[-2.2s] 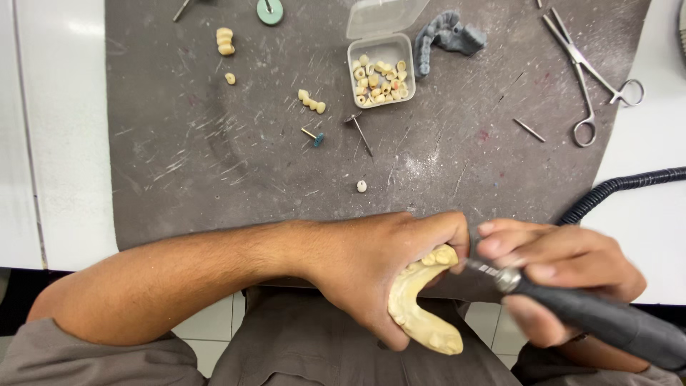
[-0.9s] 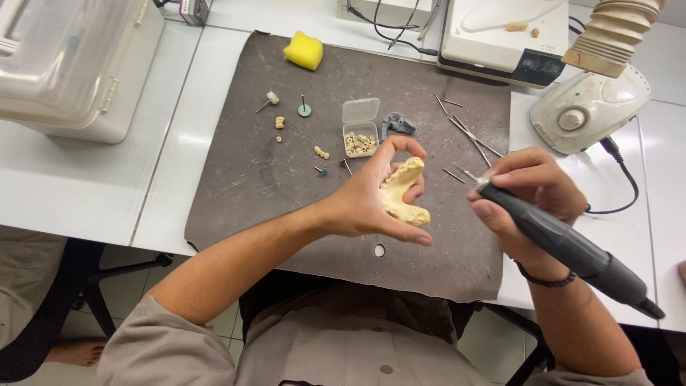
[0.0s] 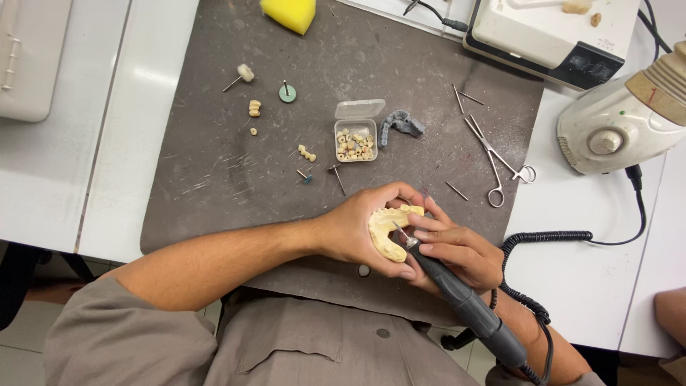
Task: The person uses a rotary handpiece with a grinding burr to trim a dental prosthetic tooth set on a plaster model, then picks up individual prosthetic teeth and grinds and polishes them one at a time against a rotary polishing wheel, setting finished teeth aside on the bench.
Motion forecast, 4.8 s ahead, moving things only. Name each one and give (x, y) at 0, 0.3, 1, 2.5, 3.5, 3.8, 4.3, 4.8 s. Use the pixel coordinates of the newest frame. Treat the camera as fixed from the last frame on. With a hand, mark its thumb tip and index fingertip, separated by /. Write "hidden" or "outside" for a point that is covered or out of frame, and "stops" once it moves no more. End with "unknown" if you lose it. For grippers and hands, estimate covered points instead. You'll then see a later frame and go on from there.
yellow plaster dental model: (384, 225) (385, 225) (391, 151) (419, 181) (420, 182) (421, 182) (401, 193) (416, 205)
black rotary handpiece: (467, 303) (464, 298) (503, 258) (511, 218) (505, 223) (505, 226) (483, 238) (478, 285)
left hand: (407, 275)/(423, 211) (408, 281)/(422, 208) (419, 206)/(451, 126) (385, 380)/(396, 338) (393, 370)/(392, 365) (378, 335)/(376, 331) (372, 297)/(375, 238) (383, 220)/(419, 192)
right hand: (404, 262)/(422, 245) (405, 255)/(423, 239) (466, 198)/(492, 194) (455, 162)/(486, 144) (456, 165)/(487, 151) (461, 163)/(492, 151) (438, 175)/(472, 161) (420, 213)/(469, 200)

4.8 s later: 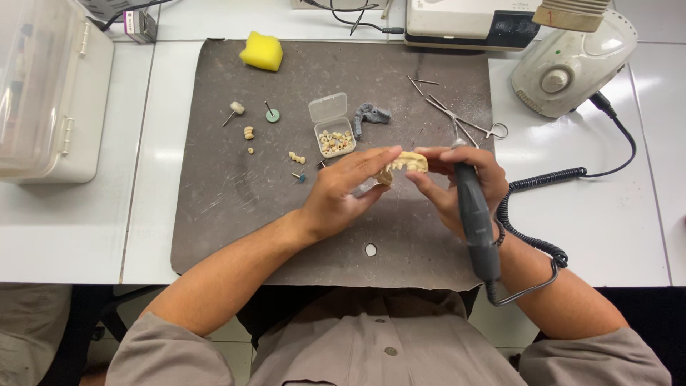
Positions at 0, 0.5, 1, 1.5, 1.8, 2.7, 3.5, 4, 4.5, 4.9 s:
yellow plaster dental model: (403, 164) (398, 167) (397, 165) (295, 127) (283, 109) (290, 103) stops
black rotary handpiece: (477, 220) (467, 222) (464, 219) (465, 206) (466, 201) (499, 104) (480, 100) (484, 86) (477, 91) (476, 87)
short tan dental bridge: (249, 133) (249, 133) (249, 133) (249, 133) (249, 133) (249, 133) (249, 133) (243, 120) (231, 110) (231, 110)
left hand: (385, 192)/(399, 148) (375, 183)/(382, 141) (375, 181)/(385, 138) (282, 120)/(291, 116) (274, 107)/(273, 98) (226, 40)/(234, 68) (219, 79)/(220, 78) (248, 123)/(247, 111) (237, 111)/(240, 99) (276, 129)/(282, 118)
right hand: (413, 176)/(445, 150) (407, 182)/(438, 157) (405, 179)/(434, 153) (412, 156)/(426, 144) (416, 150)/(428, 139) (449, 111)/(456, 110) (488, 102)/(484, 65) (466, 99)/(487, 95) (454, 107)/(497, 110) (455, 103)/(499, 106)

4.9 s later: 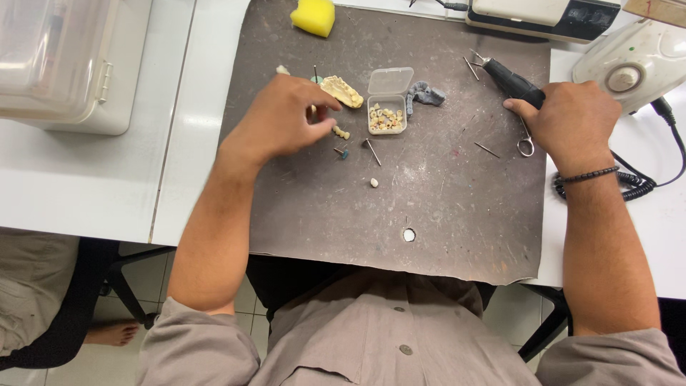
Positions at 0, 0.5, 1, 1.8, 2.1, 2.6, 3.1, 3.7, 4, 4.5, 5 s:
black rotary handpiece: (530, 94) (537, 88) (500, 101) (495, 99) (496, 97) (495, 97) stops
clear plastic box of prosthetic teeth: (387, 115) (387, 115) (387, 115) (387, 115) (387, 115) (387, 115) (387, 115) (387, 115) (387, 115) (387, 115) (400, 147)
long ivory dental bridge: (342, 133) (338, 135) (375, 110) (279, 63) (301, 80) (291, 81) stops
metal mandrel with dark cutting disc: (373, 151) (373, 151) (373, 151) (373, 151) (373, 151) (373, 151) (373, 151) (362, 123) (363, 120) (363, 120) hidden
left hand: (329, 117)/(336, 107) (344, 137)/(338, 133) (367, 118)/(378, 101) (274, 60)/(275, 55) (282, 82)/(288, 75) (283, 101)/(280, 88) (301, 76)/(300, 66) (349, 124)/(350, 118) (321, 100)/(323, 93) (345, 94)/(350, 69) (385, 175)/(394, 166)
right hand: (505, 108)/(550, 117) (519, 104)/(550, 97) (484, 109)/(514, 112) (481, 110)/(512, 111) (481, 110)/(512, 111) (480, 110)/(513, 112) (478, 112)/(512, 112) (479, 112)/(512, 113) (477, 114)/(510, 113) (476, 115)/(503, 101) (475, 114)/(501, 100)

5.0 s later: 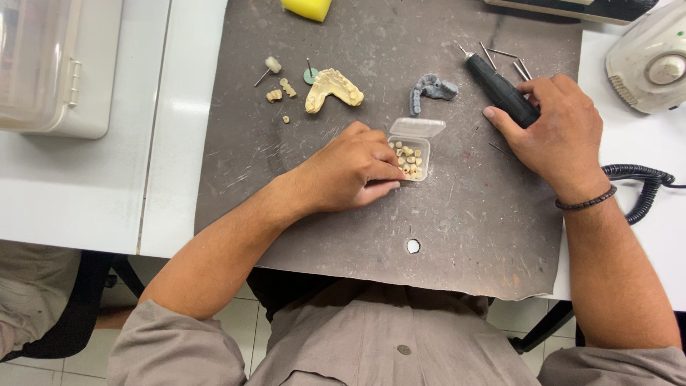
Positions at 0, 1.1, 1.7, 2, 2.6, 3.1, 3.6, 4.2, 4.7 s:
small two-tooth ivory crown piece: hidden (412, 161) (405, 155) (399, 149) (387, 143) (381, 133) (365, 124) (373, 119) (392, 151)
left hand: (392, 190)/(401, 181) (407, 163)/(416, 156) (396, 156)/(412, 122) (393, 149)/(400, 142) (381, 146)/(383, 135) (368, 124)/(383, 120) (352, 117)/(366, 115) (366, 120)/(369, 101) (394, 159)/(397, 128)

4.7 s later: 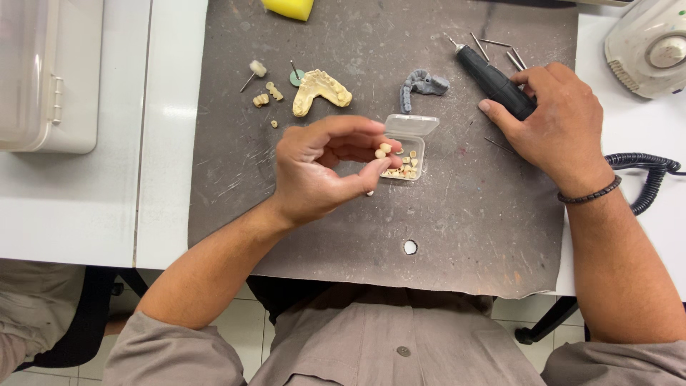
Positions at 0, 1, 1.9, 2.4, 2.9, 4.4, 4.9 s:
black rotary handpiece: (505, 90) (505, 90) (531, 63) (532, 60) (487, 121) (499, 107) (461, 150)
clear plastic box of prosthetic teeth: (402, 158) (402, 158) (402, 158) (395, 89) (398, 77) stops
small two-tooth ivory crown piece: (383, 150) (398, 180) (402, 197) (404, 204) stops
left hand: (384, 160)/(384, 129) (386, 183)/(394, 175) (413, 203)/(410, 152) (398, 111)/(400, 61) (544, 109)/(525, 96) (481, 40)/(488, 25) (515, 141)/(494, 153)
right hand: (489, 110)/(517, 91) (490, 111)/(517, 90) (509, 83)/(542, 71) (510, 77)/(549, 65) (464, 133)/(481, 122) (465, 141)/(485, 145) (445, 188)/(458, 177)

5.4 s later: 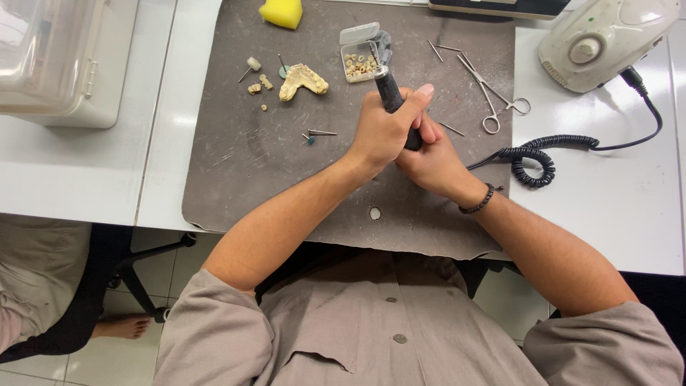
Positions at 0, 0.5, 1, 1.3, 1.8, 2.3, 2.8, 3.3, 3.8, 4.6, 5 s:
black rotary handpiece: (401, 114) (388, 116) (402, 130) (399, 126) (390, 117) (365, 90) (363, 85) (382, 107) (375, 103) (362, 78) (361, 79)
left hand: (428, 89)/(412, 124) (410, 80)/(396, 110) (425, 105)/(410, 133) (421, 96)/(410, 128) (409, 90)/(404, 112) (383, 59)/(370, 89) (376, 52)/(363, 82) (401, 75)/(390, 104) (392, 73)/(388, 100) (377, 52)/(365, 81) (380, 55)/(366, 84)
right hand: (392, 147)/(400, 132) (417, 160)/(414, 146) (386, 62)/(382, 62) (382, 50)/(381, 57) (368, 36)/(361, 40) (394, 66)/(388, 69) (378, 136)/(393, 139) (369, 47)/(365, 38) (348, 34)/(350, 33) (370, 131)/(379, 127) (366, 141)/(378, 128)

